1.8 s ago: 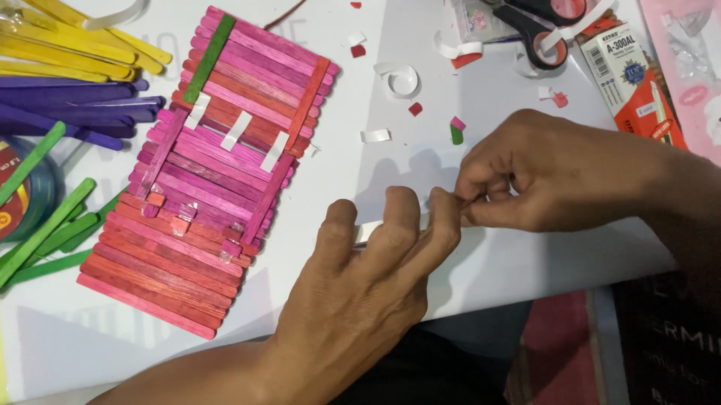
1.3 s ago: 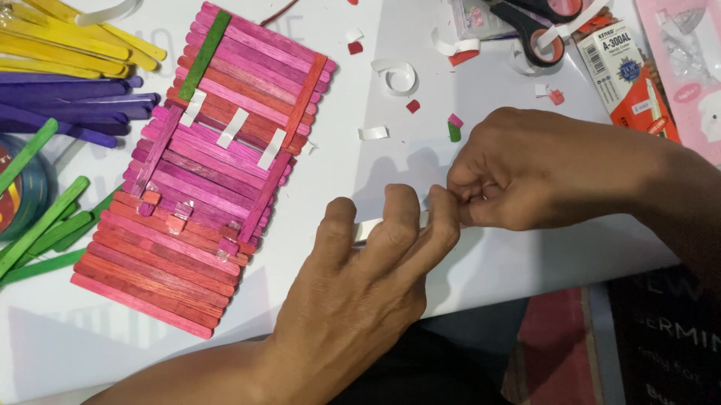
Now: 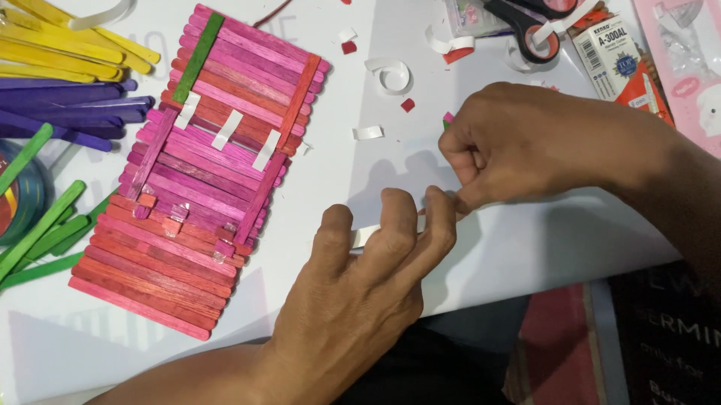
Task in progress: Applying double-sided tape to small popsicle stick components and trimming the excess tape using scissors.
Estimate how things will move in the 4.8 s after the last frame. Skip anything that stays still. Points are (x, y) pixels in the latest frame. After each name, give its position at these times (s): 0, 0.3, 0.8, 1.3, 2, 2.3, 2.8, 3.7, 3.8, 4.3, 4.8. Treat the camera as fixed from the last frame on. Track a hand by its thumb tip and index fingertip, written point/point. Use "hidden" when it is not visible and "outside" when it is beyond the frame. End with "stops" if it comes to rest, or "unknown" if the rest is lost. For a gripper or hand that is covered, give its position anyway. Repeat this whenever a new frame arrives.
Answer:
roll of white double-sided tape: (381, 234) (378, 235) (374, 233) (382, 237) (372, 234) (373, 229) (359, 205) (364, 217) (366, 215) (367, 208) (368, 208)
left hand: (399, 247)/(430, 194) (406, 250)/(432, 196) (405, 249)/(408, 214) (427, 259)/(432, 210) (439, 260)/(437, 233) (408, 266)/(433, 201) (402, 210)/(406, 171) (375, 194)/(432, 170) (353, 202)/(435, 171) (339, 203)/(438, 169) (341, 209)/(443, 172)
right hand: (450, 211)/(496, 193) (469, 170)/(492, 170) (465, 221)/(475, 227) (485, 215)/(477, 219) (468, 217)/(458, 214) (466, 217)/(456, 216) (466, 220)/(465, 221) (467, 164)/(453, 169) (478, 177)/(462, 197) (462, 199)/(464, 211) (459, 190)/(478, 207)

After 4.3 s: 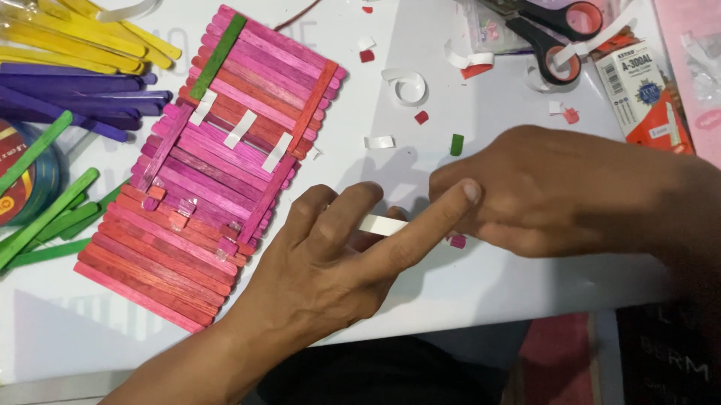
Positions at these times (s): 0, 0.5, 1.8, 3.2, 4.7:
right hand: (473, 220)/(474, 233) (471, 211)/(489, 230) (455, 234)/(435, 240) (461, 232)/(493, 233) (466, 240)/(487, 233)

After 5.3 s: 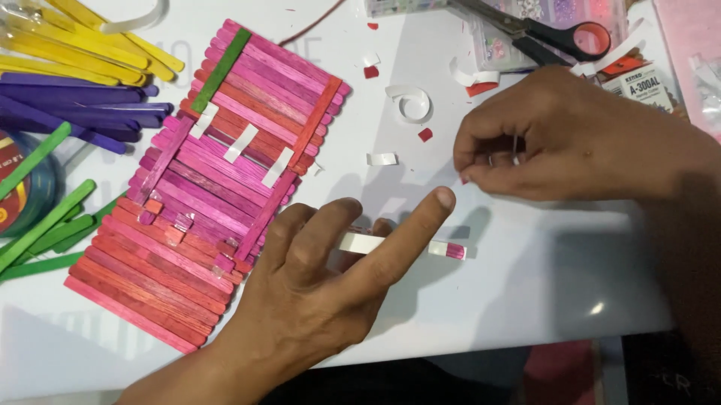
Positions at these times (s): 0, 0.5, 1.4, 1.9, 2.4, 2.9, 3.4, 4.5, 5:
roll of white double-sided tape: (358, 242) (352, 238) (367, 224) (351, 205) (331, 169) (323, 164) (359, 156) (393, 147) (400, 148)
small magenta stick piece: (455, 251) (452, 252) (446, 257) (427, 229) (410, 211) hidden hidden hidden (429, 250)
left hand: (361, 229)/(422, 197) (350, 231)/(418, 195) (363, 232)/(460, 198) (378, 210)/(388, 175) (359, 184)/(315, 205) (375, 177)/(409, 177) (429, 234)/(419, 163) (384, 216)/(390, 213) (415, 218)/(444, 198)
right hand: (472, 173)/(475, 182) (431, 124)/(422, 122) (462, 197)/(455, 205) (458, 237)/(438, 239) (451, 205)/(409, 212) (457, 207)/(469, 215) (454, 255)/(449, 260) (457, 285)/(420, 269) (484, 264)/(432, 251)

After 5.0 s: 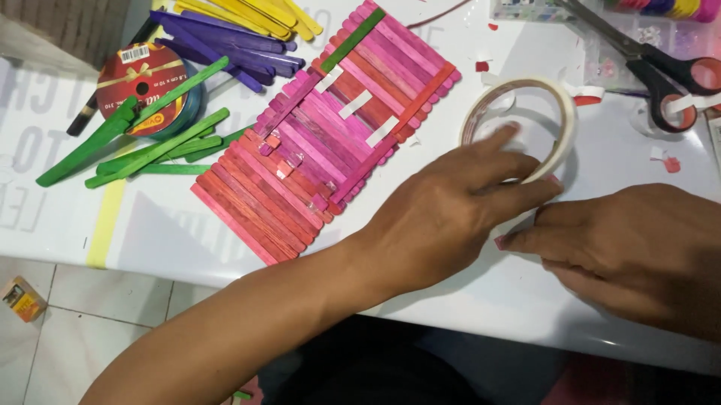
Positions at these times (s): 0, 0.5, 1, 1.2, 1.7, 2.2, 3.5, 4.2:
roll of white double-sided tape: (517, 132) (510, 125) (488, 114) (488, 110) (484, 113) (485, 110) stops
left hand: (510, 200)/(552, 181) (479, 195)/(550, 174) (494, 196)/(548, 152) (501, 193)/(548, 153) (492, 194)/(544, 149) (502, 195)/(549, 148) (505, 192)/(552, 152) (499, 190)/(551, 153)
right hand: (555, 264)/(502, 244) (563, 244)/(547, 253) (520, 234)/(543, 241) (520, 219)/(543, 232) (539, 213)/(554, 240) (528, 209)/(554, 238) (508, 224)/(564, 242) (506, 227)/(571, 247)

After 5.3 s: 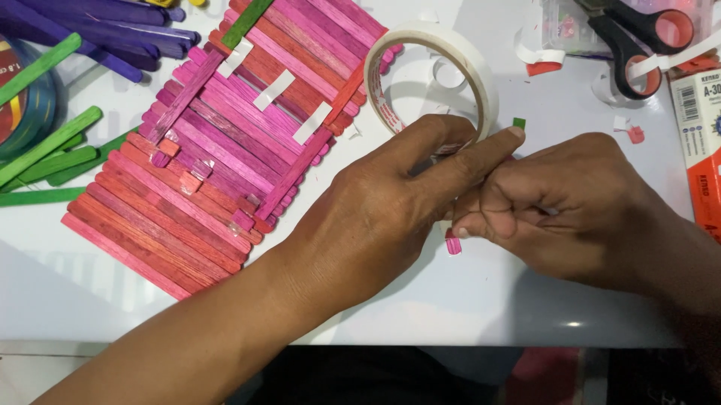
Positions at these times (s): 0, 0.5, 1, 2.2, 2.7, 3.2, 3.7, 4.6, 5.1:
roll of white double-sided tape: (430, 88) (432, 92) (434, 94) (429, 91) (425, 94) (426, 90) (426, 92) (436, 81) (428, 71)
left hand: (442, 184)/(502, 139) (446, 191)/(500, 141) (438, 192)/(504, 143) (460, 190)/(507, 138) (450, 194)/(504, 139) (437, 189)/(499, 142) (437, 187)/(509, 138) (428, 200)/(515, 127) (437, 178)/(507, 107)
right hand: (459, 224)/(529, 239) (466, 217)/(519, 241) (450, 218)/(496, 246) (468, 233)/(459, 228) (462, 237)/(478, 246) (457, 248)/(482, 253) (504, 240)/(465, 237) (488, 258)/(455, 231) (480, 250)/(454, 230)

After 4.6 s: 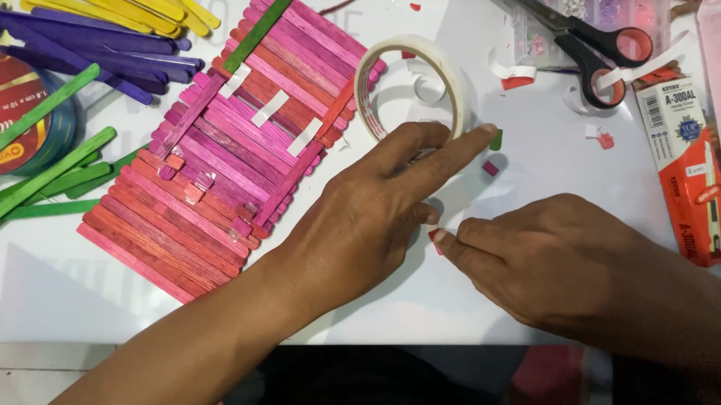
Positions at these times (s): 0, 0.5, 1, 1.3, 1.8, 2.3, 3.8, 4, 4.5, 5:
roll of white double-sided tape: (413, 96) (406, 88) (405, 89) (405, 89) (407, 90) (406, 90) (409, 93) (410, 94) (428, 118) (434, 137)
small magenta stick piece: (439, 250) (444, 250) (446, 250) (451, 251) (450, 251) (448, 252) (448, 254) (445, 256) (431, 263) (431, 281)
small coral-pink stick piece: (605, 141) (605, 141) (605, 141) (605, 141) (605, 141) (534, 144) (494, 149) (503, 137) (537, 108) (438, 82)
left hand: (413, 204)/(482, 135) (421, 184)/(474, 117) (421, 188)/(471, 113) (429, 186)/(477, 111) (429, 189)/(477, 114) (427, 185)/(477, 117) (426, 188)/(479, 121) (425, 188)/(477, 126) (440, 196)/(491, 145) (440, 206)/(505, 159)
right hand: (472, 258)/(440, 234) (464, 251)/(439, 232) (576, 96)/(562, 78) (569, 89)/(554, 78) (639, 133)/(629, 115) (553, 150)/(533, 135) (502, 152)/(498, 148) (508, 145)/(504, 130) (537, 102)/(536, 95) (441, 75)/(441, 71)

